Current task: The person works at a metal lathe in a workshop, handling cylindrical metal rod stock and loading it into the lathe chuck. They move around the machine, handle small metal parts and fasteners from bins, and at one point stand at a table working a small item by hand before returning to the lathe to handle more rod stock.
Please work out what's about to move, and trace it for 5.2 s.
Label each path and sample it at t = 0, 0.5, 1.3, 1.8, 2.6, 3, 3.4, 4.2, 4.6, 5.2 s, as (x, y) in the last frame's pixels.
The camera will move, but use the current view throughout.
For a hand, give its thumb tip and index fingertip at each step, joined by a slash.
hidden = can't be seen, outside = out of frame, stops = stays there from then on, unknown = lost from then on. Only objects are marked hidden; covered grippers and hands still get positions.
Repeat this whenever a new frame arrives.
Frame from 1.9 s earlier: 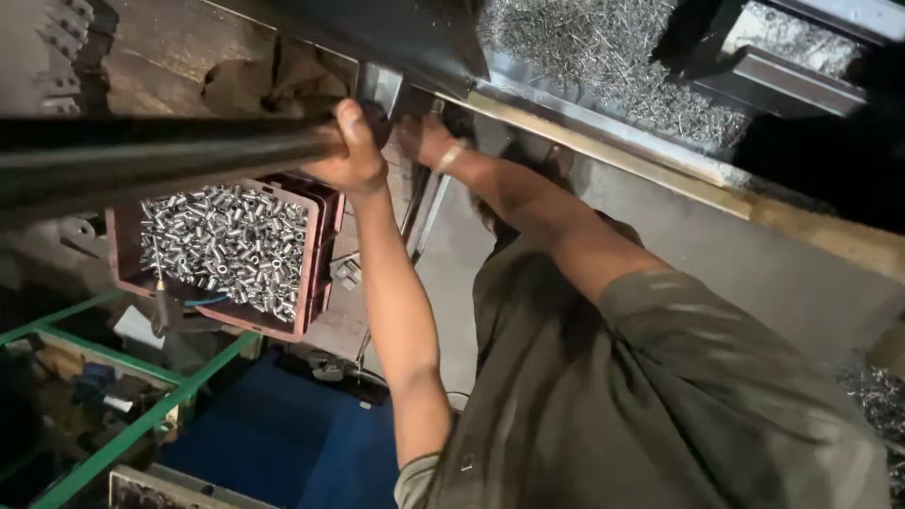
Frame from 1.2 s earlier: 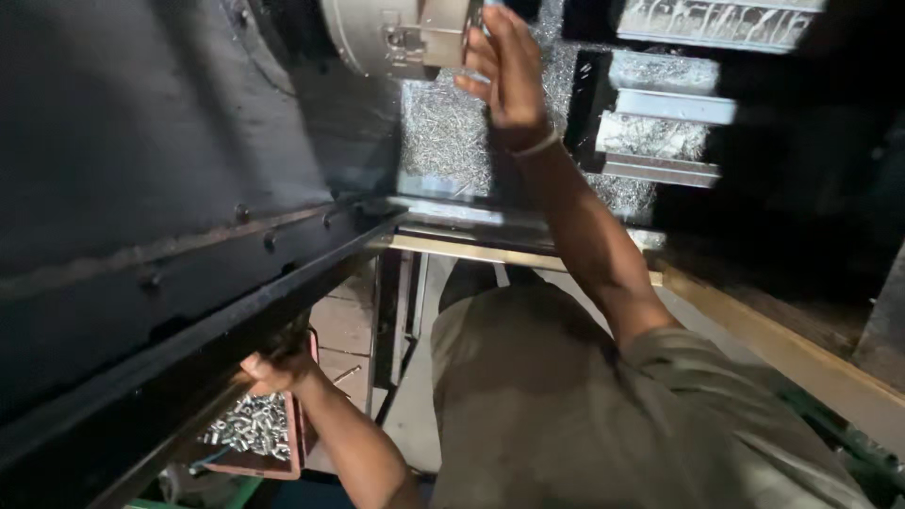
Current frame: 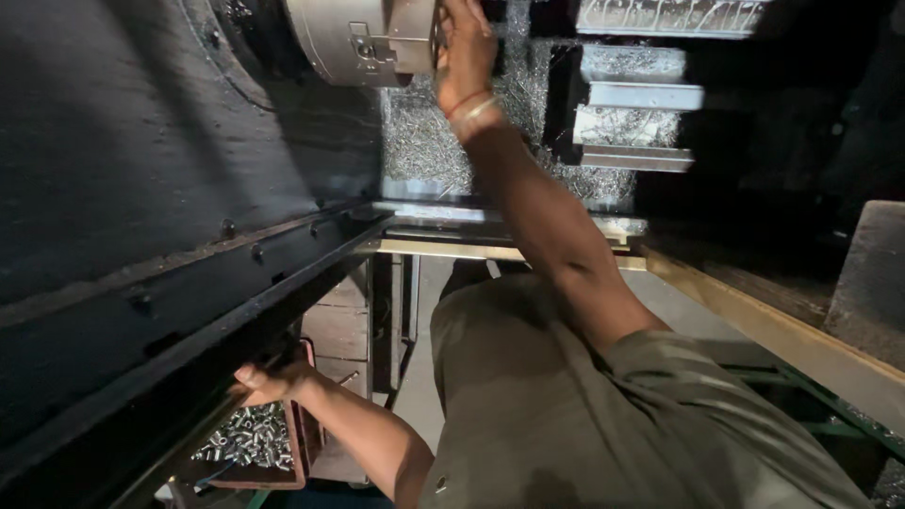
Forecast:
black sliding lathe door: (156, 396) (165, 384) (230, 163) (408, 183) (440, 240) (440, 240) hidden hidden hidden hidden
small shiny machined metal part: hidden hidden (646, 286) hidden hidden (519, 377) hidden hidden hidden hidden
left hand: (246, 368)/(199, 363) (240, 352)/(228, 346) (357, 267)/(364, 297) (641, 286)/(616, 286) (633, 287)/(603, 254) outside outside outside outside outside
right hand: outside outside (650, 309)/(654, 294) unknown

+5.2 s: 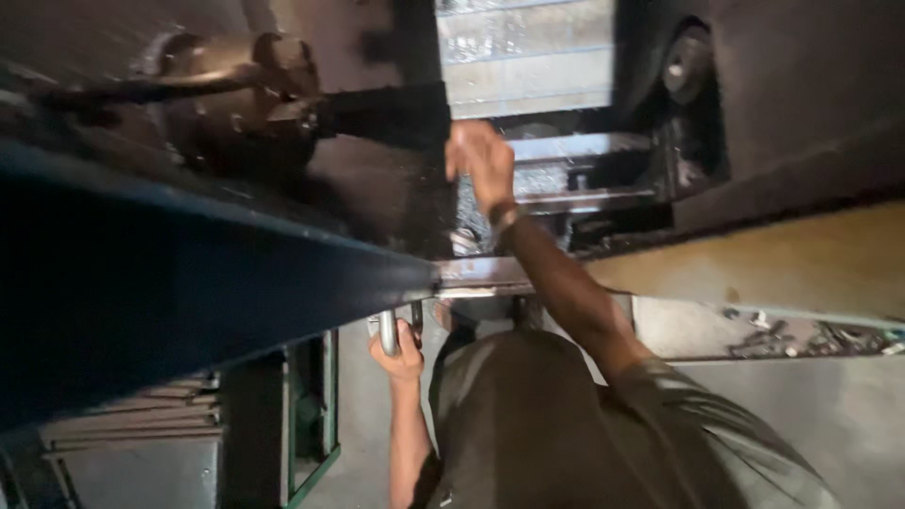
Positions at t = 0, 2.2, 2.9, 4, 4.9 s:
blue sliding lathe door with window: (177, 304) outside stops
small shiny machined metal part: hidden hidden (544, 316) (720, 379) (692, 327)
left hand: (403, 321)/(413, 335) (289, 330)/(295, 319) (255, 353)/(219, 358) (345, 175)/(302, 137) (403, 348)/(385, 328)

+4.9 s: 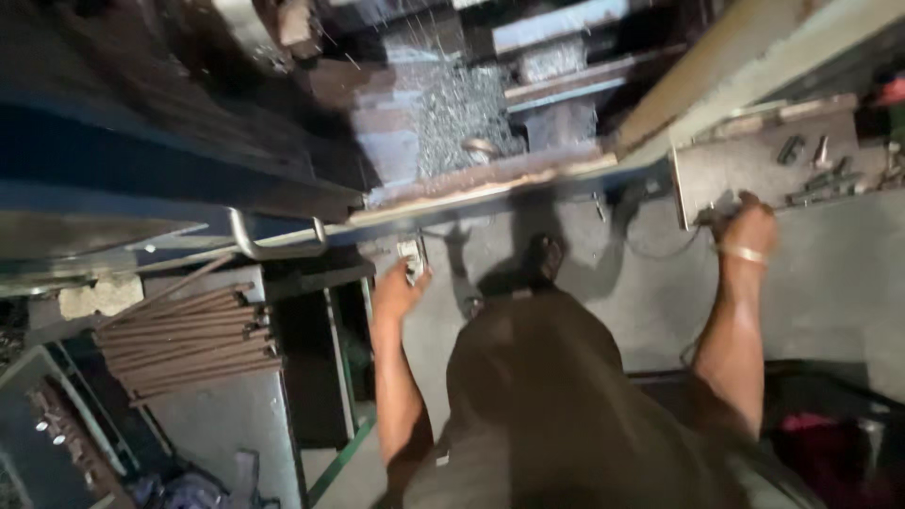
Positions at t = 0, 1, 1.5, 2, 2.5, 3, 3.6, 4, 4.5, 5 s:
long rusty metal rod: hidden hidden hidden hidden hidden (189, 327) (142, 343) (186, 348) (263, 355) (472, 119)
left hand: (432, 269)/(412, 254) (472, 386)/(487, 390) (377, 385)/(382, 385) (395, 400)/(403, 402) (279, 372)/(278, 367) (274, 303)/(269, 292) (256, 337)/(247, 325) (203, 366)/(192, 373) (253, 391)/(236, 383) (363, 271)/(349, 271)
right hand: (710, 210)/(737, 190) outside outside (292, 335)/(294, 334) (314, 361)/(297, 351) (370, 307)/(366, 296) (346, 325)/(341, 311) (209, 368)/(187, 352) (290, 361)/(273, 344) (479, 141)/(485, 136)

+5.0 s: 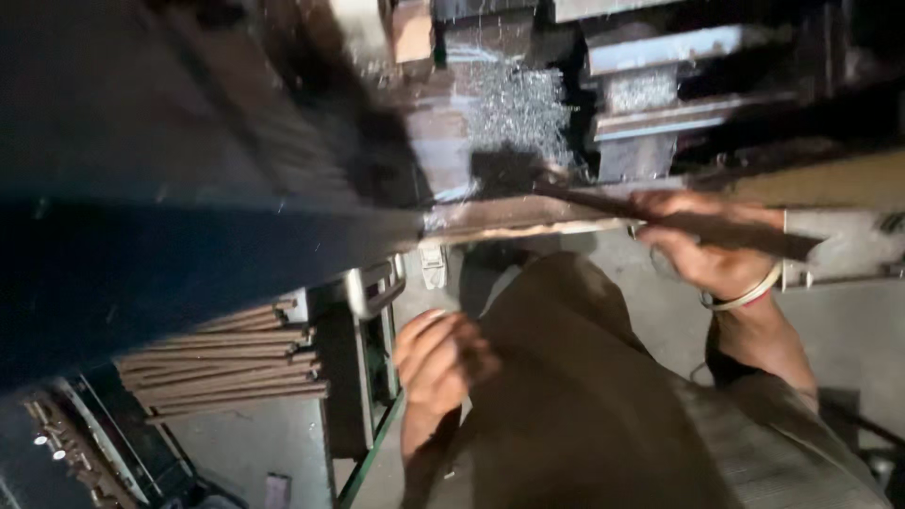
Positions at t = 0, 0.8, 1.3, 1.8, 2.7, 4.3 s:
long rusty metal rod: (679, 219) outside outside outside (433, 17) hidden
left hand: (487, 350)/(477, 353) (305, 347)/(289, 351) (310, 332)/(292, 338) (311, 335)/(295, 338) (309, 326)/(302, 323) (328, 277)/(334, 274)
right hand: (644, 223)/(655, 219) outside outside outside (414, 17)/outside (509, 20)/(523, 65)

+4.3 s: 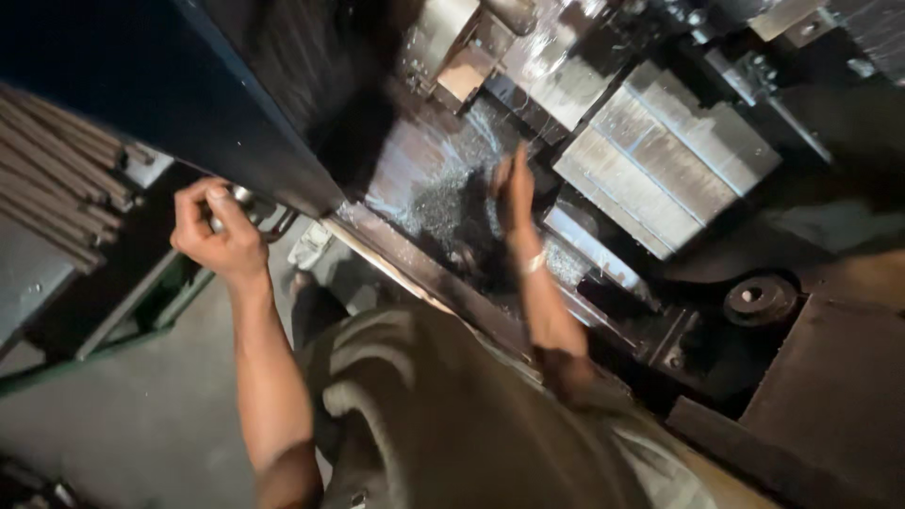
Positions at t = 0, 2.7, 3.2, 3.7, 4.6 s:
right hand: (525, 144)/(509, 180) outside (494, 449)/(510, 442) (440, 417)/(452, 405) (483, 308)/(487, 296)

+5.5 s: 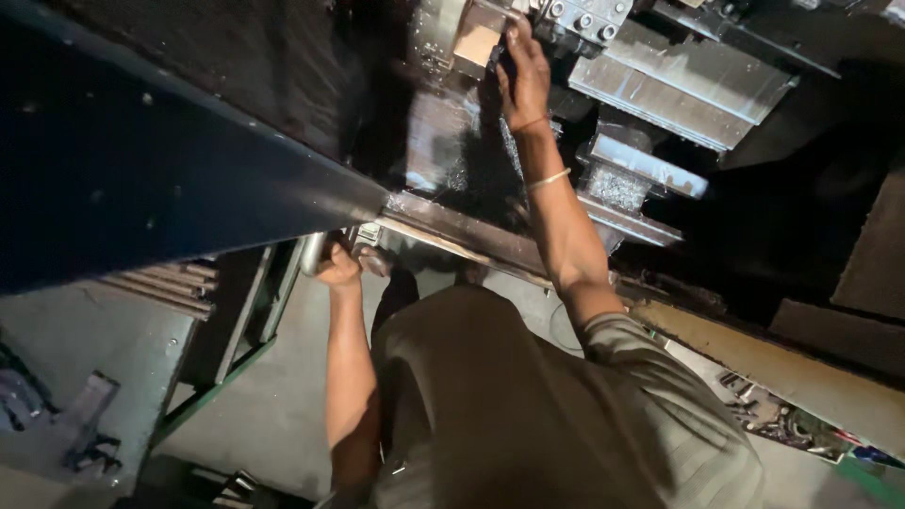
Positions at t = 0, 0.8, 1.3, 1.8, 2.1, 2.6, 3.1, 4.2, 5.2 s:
blue sliding lathe door with window: (141, 177) (141, 177) (141, 177) (211, 174) (204, 154) (343, 179) (563, 198) (592, 171) (592, 171)
small shiny machined metal part: (661, 404) (661, 404) (661, 404) (661, 404) (661, 404) (661, 404) (661, 404) (657, 395) outside
left hand: (336, 233)/(318, 207) (336, 238)/(320, 214) (335, 233)/(318, 209) (322, 225)/(324, 212) (331, 221)/(328, 213) (445, 293)/(437, 285) (585, 322)/(573, 318) (636, 373)/(651, 381) (545, 500)/(543, 490)
right hand: (513, 15)/outside (521, 14)/outside (502, 8)/outside outside (502, 184)/(513, 165) (495, 360)/(509, 350) (632, 437)/(656, 441) (442, 495)/(429, 478) outside

